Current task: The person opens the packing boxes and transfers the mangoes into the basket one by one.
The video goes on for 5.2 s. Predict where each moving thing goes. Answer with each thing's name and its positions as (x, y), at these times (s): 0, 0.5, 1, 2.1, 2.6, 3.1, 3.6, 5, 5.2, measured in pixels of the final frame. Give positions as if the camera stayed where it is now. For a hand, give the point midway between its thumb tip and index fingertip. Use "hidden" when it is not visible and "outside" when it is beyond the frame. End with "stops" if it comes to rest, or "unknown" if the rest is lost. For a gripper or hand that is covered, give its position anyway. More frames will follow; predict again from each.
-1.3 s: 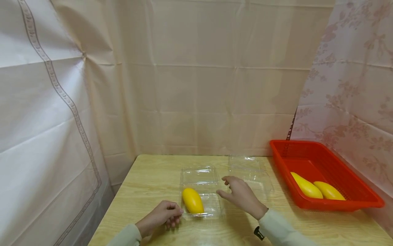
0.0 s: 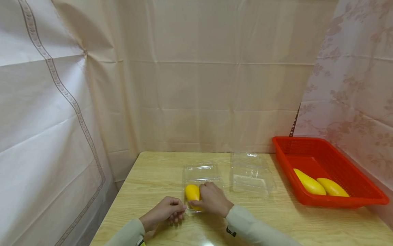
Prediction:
yellow mango: (193, 195) (196, 194) (196, 194) (197, 194) (198, 191) (201, 186) (205, 182) (226, 169) (228, 167)
right hand: (196, 201) (199, 196) (201, 200) (200, 197) (201, 193) (204, 189) (208, 185) (228, 172) (231, 171)

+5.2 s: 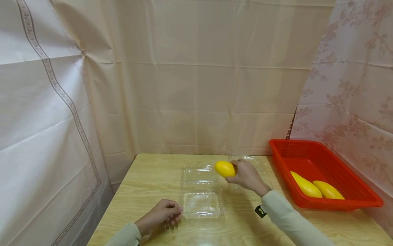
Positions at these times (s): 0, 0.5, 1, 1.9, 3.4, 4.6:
yellow mango: (226, 169) (234, 166) (245, 164) (259, 160) (286, 155) (308, 163)
right hand: (229, 173) (236, 170) (245, 168) (259, 162) (285, 159) (310, 167)

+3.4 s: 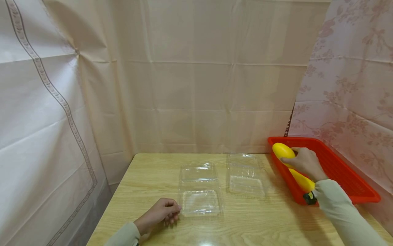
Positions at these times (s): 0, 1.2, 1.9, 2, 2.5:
yellow mango: (284, 153) (306, 161) (306, 168) (306, 168) (308, 171)
right hand: (284, 157) (308, 165) (308, 170) (309, 171) (310, 175)

